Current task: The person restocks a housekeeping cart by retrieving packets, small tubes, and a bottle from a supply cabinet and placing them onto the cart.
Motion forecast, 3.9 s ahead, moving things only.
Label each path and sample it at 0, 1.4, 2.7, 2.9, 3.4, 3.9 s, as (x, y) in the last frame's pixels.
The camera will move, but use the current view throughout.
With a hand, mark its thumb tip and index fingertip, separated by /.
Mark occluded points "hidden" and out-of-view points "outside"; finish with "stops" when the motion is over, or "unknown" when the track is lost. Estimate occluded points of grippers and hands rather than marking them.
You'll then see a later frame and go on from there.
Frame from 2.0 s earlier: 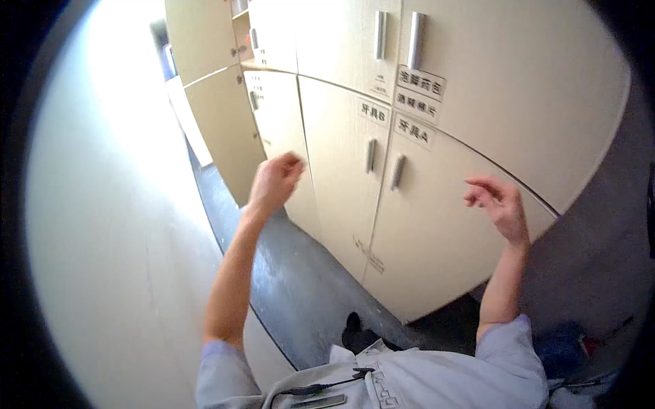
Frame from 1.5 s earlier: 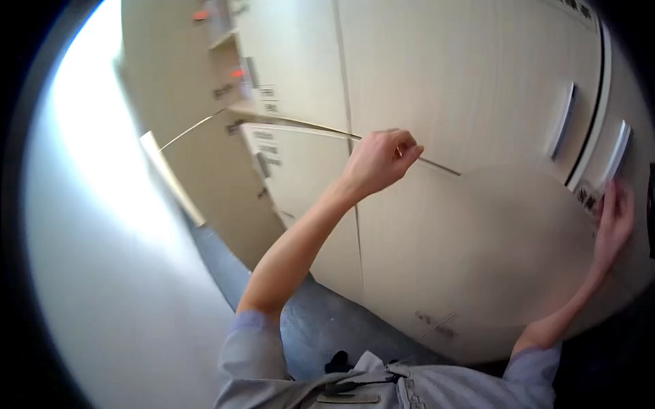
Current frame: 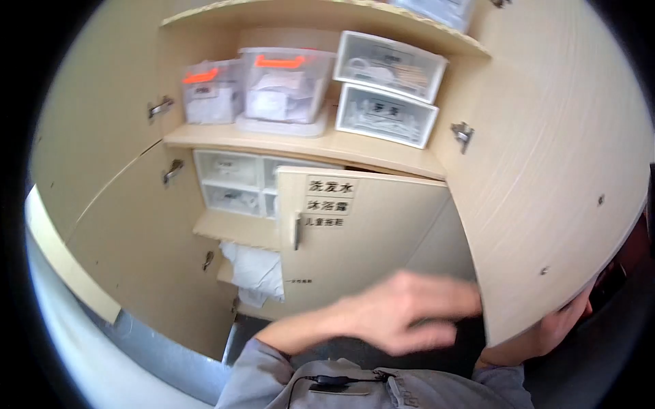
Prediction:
upper wooden cabinet door with two labels: (548, 174) (506, 120) (506, 120) (506, 120) (506, 120) hidden
bunch of small white toothpaste tubes: hidden (400, 147) (407, 132) (409, 126) (468, 89) (515, 370)
left hand: (451, 337)/(474, 306) (375, 161)/(378, 145) (392, 147)/(390, 138) (397, 138)/(395, 129) (447, 90)/(442, 86) (528, 366)/(528, 352)
right hand: (565, 285)/(597, 241) (409, 174)/(412, 151) (414, 156)/(412, 150) (416, 146)/(415, 140) (463, 103)/(464, 95) (526, 390)/(541, 375)

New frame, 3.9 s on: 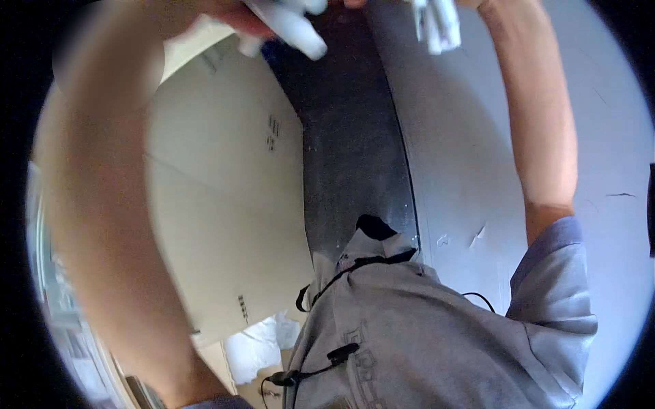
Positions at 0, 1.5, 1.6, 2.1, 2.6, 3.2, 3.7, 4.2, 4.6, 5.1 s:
bunch of small white toothpaste tubes: (327, 15) (366, 39) (369, 36) (358, 15) outside outside outside outside outside outside
left hand: outside (355, 41)/(349, 37) (359, 40)/(354, 36) (347, 12)/(345, 9) outside outside outside outside outside outside
right hand: outside (357, 35)/(357, 32) (362, 35)/(362, 32) (351, 13)/(351, 12) outside outside outside outside outside outside

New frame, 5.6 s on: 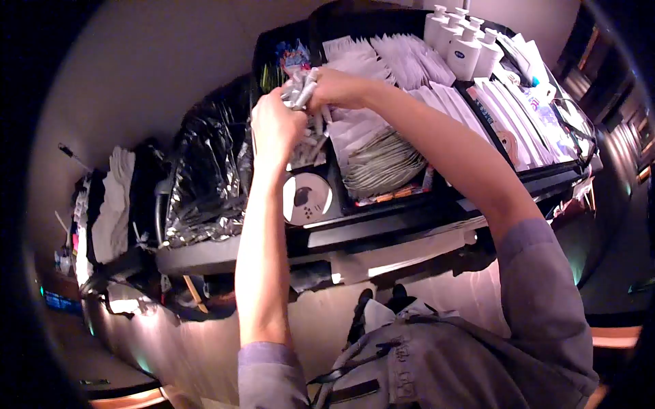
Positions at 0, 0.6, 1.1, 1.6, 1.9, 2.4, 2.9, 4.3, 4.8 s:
bunch of small white toothpaste tubes: (301, 97) (291, 138) (291, 137) (300, 132) stops
clear water bottle with blue cap: (545, 118) (545, 118) (545, 118) (545, 118) (545, 118) (545, 118) (545, 118) (606, 156) (596, 152)
left hand: (297, 109)/(286, 95) (306, 190)/(303, 164) (308, 204)/(302, 174) (303, 206)/(307, 171) (315, 202)/(308, 171) (289, 164)/(287, 144) (317, 156)/(322, 135) (535, 129)/(537, 127) (530, 112)/(526, 98)
right hand: (309, 117)/(287, 103) (311, 137)/(309, 127) (320, 155)/(304, 137) (349, 108)/(335, 95) (347, 115)/(332, 99) (300, 138)/(294, 131) (516, 102)/(516, 90) (632, 167)/(630, 160) (618, 150)/(617, 147)

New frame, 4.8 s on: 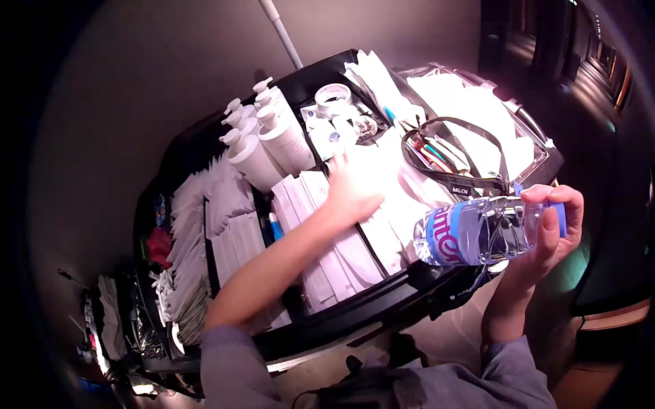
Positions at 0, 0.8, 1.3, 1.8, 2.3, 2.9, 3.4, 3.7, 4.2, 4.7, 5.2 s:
clear water bottle with blue cap: (483, 231) (365, 185) (359, 217) (359, 217) hidden hidden hidden hidden hidden hidden hidden
white towel: (113, 319) (113, 319) (113, 319) (113, 319) (114, 329) (119, 317) (135, 315) (141, 317) (145, 321) (112, 335) (112, 335)
left hand: (377, 181)/(370, 160) (336, 182)/(340, 172) (189, 403)/(167, 384) outside outside (127, 344)/(126, 340) (109, 292)/(112, 289) (117, 291)/(119, 290) (100, 336)/(98, 330) (110, 360)/(104, 353) (109, 365)/(103, 357)
right hand: (547, 210)/(550, 190) (377, 198)/(389, 192) (321, 303)/(327, 285) outside/(147, 408) (118, 343)/(112, 335) (132, 345)/(129, 339) (112, 291)/(115, 284) (119, 288)/(121, 283) (116, 291)/(117, 286) (103, 339)/(103, 334) (99, 334)/(99, 331)

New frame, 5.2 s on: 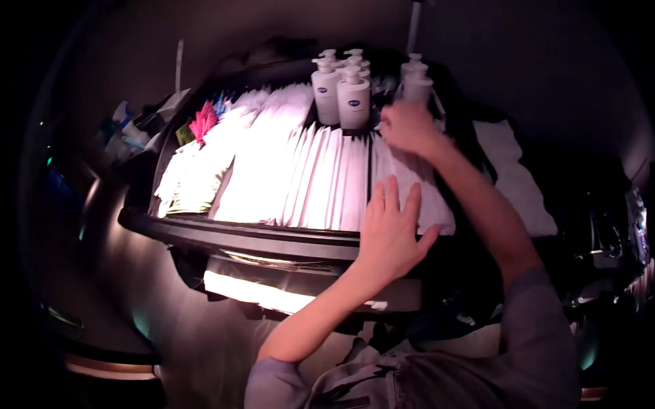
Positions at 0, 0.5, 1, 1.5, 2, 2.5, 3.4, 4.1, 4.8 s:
left hand: (427, 226)/(409, 186) (248, 229)/(248, 214) (235, 232)/(232, 215) outside unknown
right hand: (385, 122)/(386, 117) (342, 95)/(340, 72) (486, 349)/(526, 279) unknown

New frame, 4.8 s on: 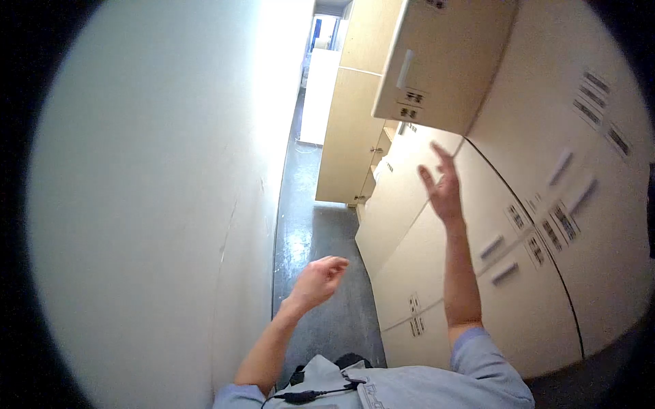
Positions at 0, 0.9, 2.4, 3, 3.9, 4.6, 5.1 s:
upper wooden cabinet door with two labels: (445, 61) (410, 73) (434, 92) stops
lower wooden cabinet door with three labels: (394, 194) (410, 165) (396, 125) (405, 119) stops
white pump bottle with blue logo: hidden hidden (396, 96) (409, 132) (394, 109) (405, 115) (402, 102)
left hand: (343, 272)/(346, 264) (393, 109)/(397, 103) (395, 108)/(398, 109) (413, 144)/(418, 145) (395, 119)/(403, 128) (410, 131)/(414, 128) (405, 122)/(406, 116)
right hand: (422, 167)/(434, 145) (379, 93)/(383, 83) (401, 95)/(402, 93) (384, 123)/(386, 124) (384, 125)/(395, 130) (406, 140)/(416, 141) (388, 153)/(393, 157)

